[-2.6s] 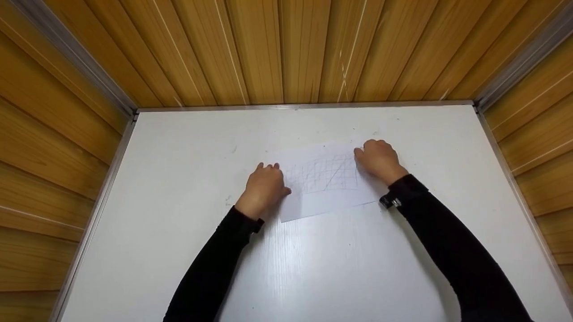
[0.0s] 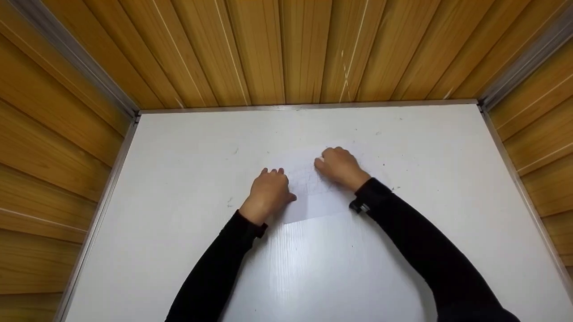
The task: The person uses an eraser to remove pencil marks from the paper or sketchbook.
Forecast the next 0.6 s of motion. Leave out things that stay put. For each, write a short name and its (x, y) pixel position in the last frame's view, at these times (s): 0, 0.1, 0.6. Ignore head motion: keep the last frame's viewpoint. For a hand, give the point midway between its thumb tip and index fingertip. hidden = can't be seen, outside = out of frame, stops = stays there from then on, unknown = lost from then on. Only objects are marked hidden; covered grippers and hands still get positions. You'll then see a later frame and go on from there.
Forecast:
small white eraser: (321, 159) (340, 156) (369, 152)
right hand: (327, 165) (346, 160) (373, 157)

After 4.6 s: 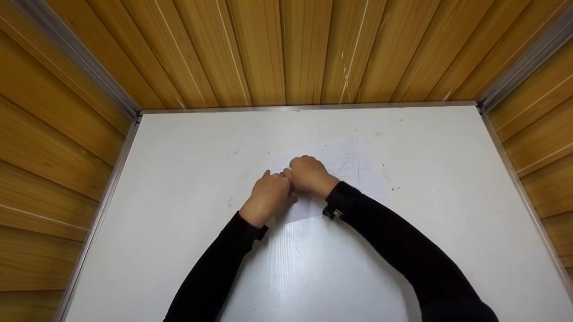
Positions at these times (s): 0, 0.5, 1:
small white eraser: (289, 169) (321, 161) (364, 155)
right hand: (296, 175) (327, 166) (369, 160)

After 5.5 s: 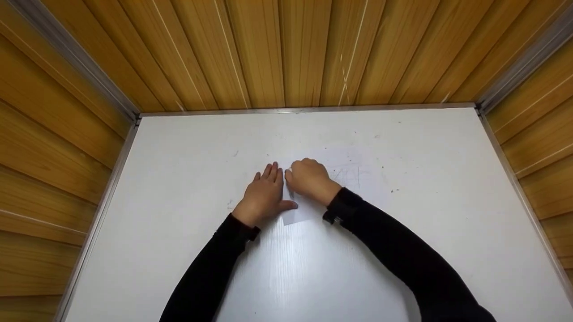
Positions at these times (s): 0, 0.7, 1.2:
small white eraser: (289, 170) (347, 163) (361, 159)
right hand: (297, 179) (351, 167) (366, 167)

